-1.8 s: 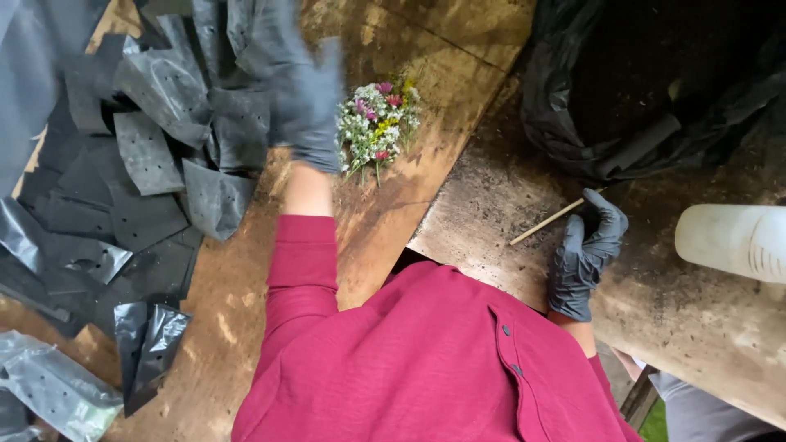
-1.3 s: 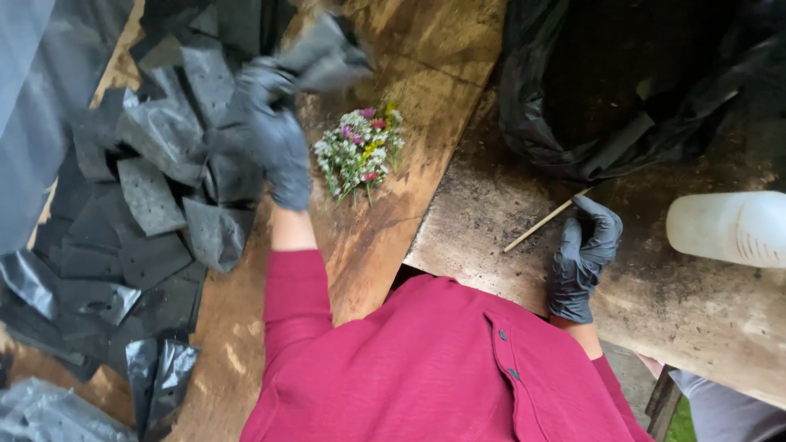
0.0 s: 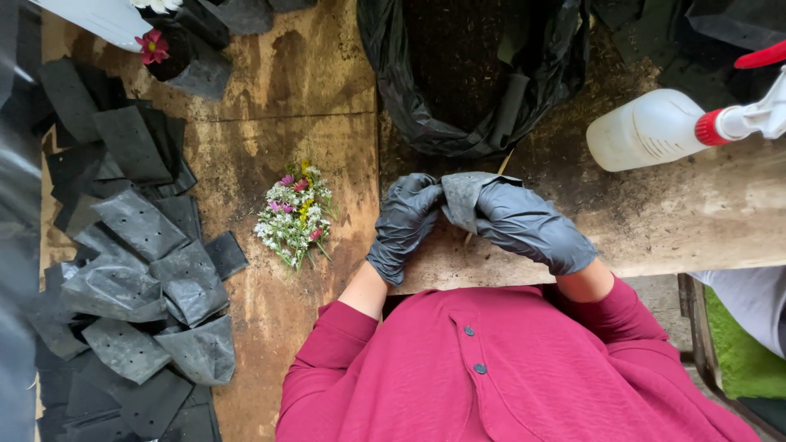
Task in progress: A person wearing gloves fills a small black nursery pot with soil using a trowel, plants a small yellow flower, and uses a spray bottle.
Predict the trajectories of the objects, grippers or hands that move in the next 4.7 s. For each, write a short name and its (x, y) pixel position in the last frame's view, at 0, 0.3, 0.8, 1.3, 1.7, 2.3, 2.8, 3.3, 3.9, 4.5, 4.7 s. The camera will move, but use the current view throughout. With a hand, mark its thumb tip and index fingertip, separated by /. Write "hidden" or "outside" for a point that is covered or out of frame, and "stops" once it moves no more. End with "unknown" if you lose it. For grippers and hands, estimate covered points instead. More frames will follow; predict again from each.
small black plastic nursery pot: (470, 199) (462, 191) (460, 191) (467, 173) (468, 167) (470, 166) (468, 165) stops
metal trowel with black handle: (516, 76) (516, 76) (516, 76) (516, 76) (516, 76) (538, 51) (594, 111) (557, 126) (535, 115) (525, 110) (523, 112)
left hand: (443, 206)/(446, 194) (443, 202)/(443, 193) (440, 200)/(441, 190) (434, 201)/(432, 181) (437, 199)/(433, 181) (440, 197)/(435, 184) stops
right hand: (452, 215)/(444, 208) (443, 205)/(438, 188) (445, 221)/(443, 205) (539, 150)/(517, 111) (496, 138)/(520, 103) (520, 86)/(525, 69) (577, 150)/(606, 143) (571, 138)/(584, 144) (537, 129)/(552, 128) (528, 133)/(541, 123) (527, 134)/(541, 125)

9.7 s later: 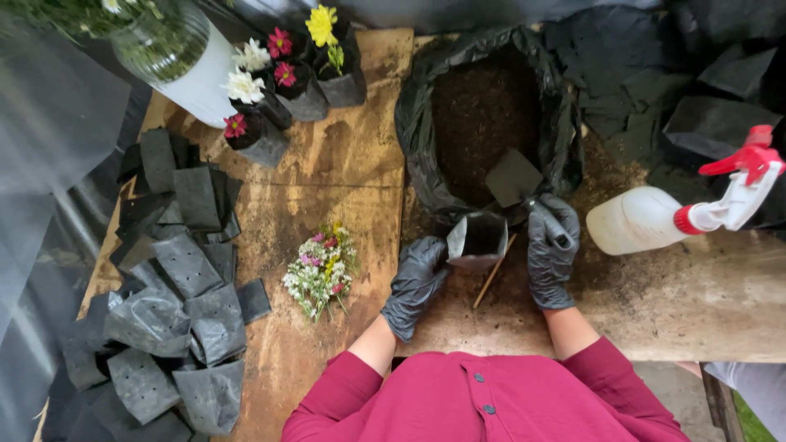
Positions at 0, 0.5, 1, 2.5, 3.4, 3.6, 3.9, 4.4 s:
small black plastic nursery pot: (476, 241) (473, 235) (469, 228) (470, 234) (460, 230) (460, 230) (466, 233) (469, 233)
metal trowel with black handle: (527, 198) (527, 197) (540, 200) (506, 184) (541, 220) (518, 223) (537, 166) (525, 165)
left hand: (452, 266)/(445, 255) (451, 270)/(447, 259) (445, 262)/(439, 253) (449, 258)/(440, 248) (440, 243)/(432, 246) (438, 249)/(431, 247) (443, 255)/(432, 246) (443, 254)/(435, 249)
right hand: (533, 213)/(548, 202) (539, 209)/(549, 196) (567, 205)/(562, 203) (531, 184)/(526, 185) (577, 233)/(566, 232) (542, 258)/(538, 237) (544, 190)/(547, 175) (539, 166)/(538, 172)

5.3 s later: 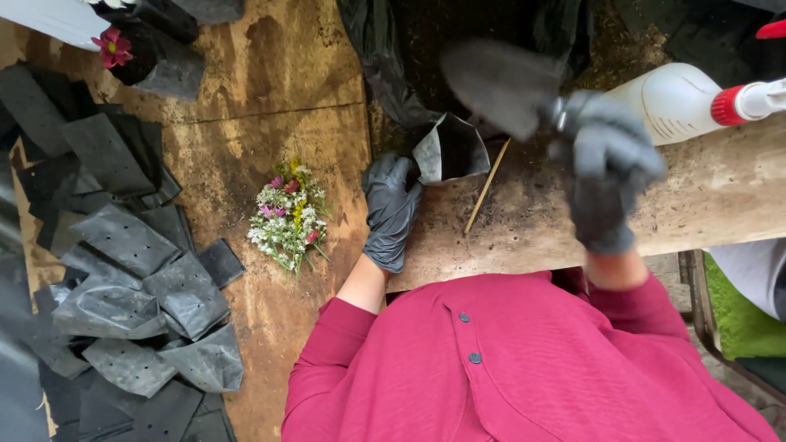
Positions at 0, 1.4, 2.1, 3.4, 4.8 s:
small black plastic nursery pot: (451, 150) (450, 152) (469, 177) (437, 192) (438, 183)
thin wooden stick: (488, 184) (496, 159) (507, 168) (470, 170) (512, 154)
left hand: (418, 176)/(413, 175) (439, 185)/(443, 174) (438, 196)/(451, 197) (442, 211)/(442, 203) (432, 210)/(431, 173)
right hand: (584, 130)/(574, 121) (494, 158)/(493, 156) (514, 168)/(501, 176) (455, 179)/(455, 174) (502, 154)/(502, 150)

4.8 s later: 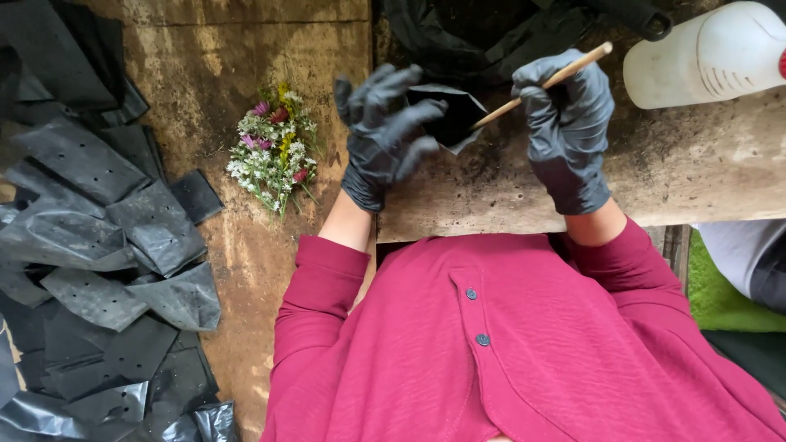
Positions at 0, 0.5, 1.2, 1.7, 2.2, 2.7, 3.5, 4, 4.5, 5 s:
small black plastic nursery pot: (447, 117) (457, 119) (437, 120) (441, 124) (465, 127) (463, 139) (483, 103) (470, 109) (479, 113) (472, 111)
thin wooden stick: (540, 86) (501, 98) (510, 129) (517, 94) (538, 92) (493, 115) (535, 120) (532, 102) (507, 102) (517, 110)
left hand: (438, 148)/(440, 105) (446, 143)/(441, 138) (409, 138)/(423, 113) (399, 109)/(403, 113) (449, 153)/(443, 122) (456, 160)/(442, 146) (480, 143)/(447, 51) (471, 148)/(445, 60) (456, 138)/(469, 138) (468, 170)/(462, 93)
right hand: (532, 81)/(532, 78) (491, 95)/(489, 100) (510, 131)/(509, 128) (509, 87)/(503, 89) (535, 82)/(531, 82) (476, 114)/(475, 113) (520, 110)/(516, 114) (520, 101)/(510, 98) (494, 104)/(488, 99) (506, 102)/(498, 107)

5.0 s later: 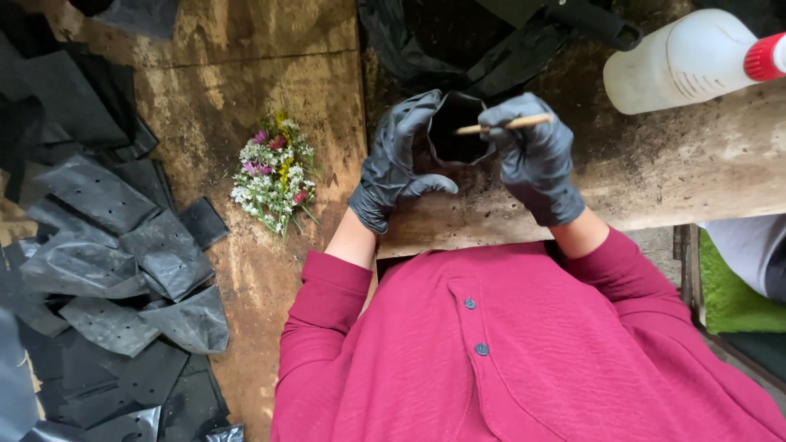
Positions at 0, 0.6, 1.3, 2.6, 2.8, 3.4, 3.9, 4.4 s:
small black plastic nursery pot: (461, 129) (456, 142) (470, 164) (470, 137) (470, 143) (460, 134) (452, 132) (441, 133)
thin wooden stick: (501, 125) (491, 124) (518, 125) (516, 116) (552, 118) (519, 126) (496, 130) (504, 144)
left hand: (462, 185)/(450, 112) (396, 145)/(394, 107) (426, 164)/(446, 139) (446, 165)/(463, 162) (409, 149)/(421, 114) (411, 126)/(423, 107) (413, 123)/(422, 103) (404, 118)/(420, 94)
right hand: (490, 119)/(484, 124) (481, 121)/(479, 115) (503, 122)/(506, 118) (513, 112)/(501, 110) (545, 113)/(535, 108) (500, 119)/(501, 114) (477, 127)/(479, 125) (492, 144)/(492, 141)

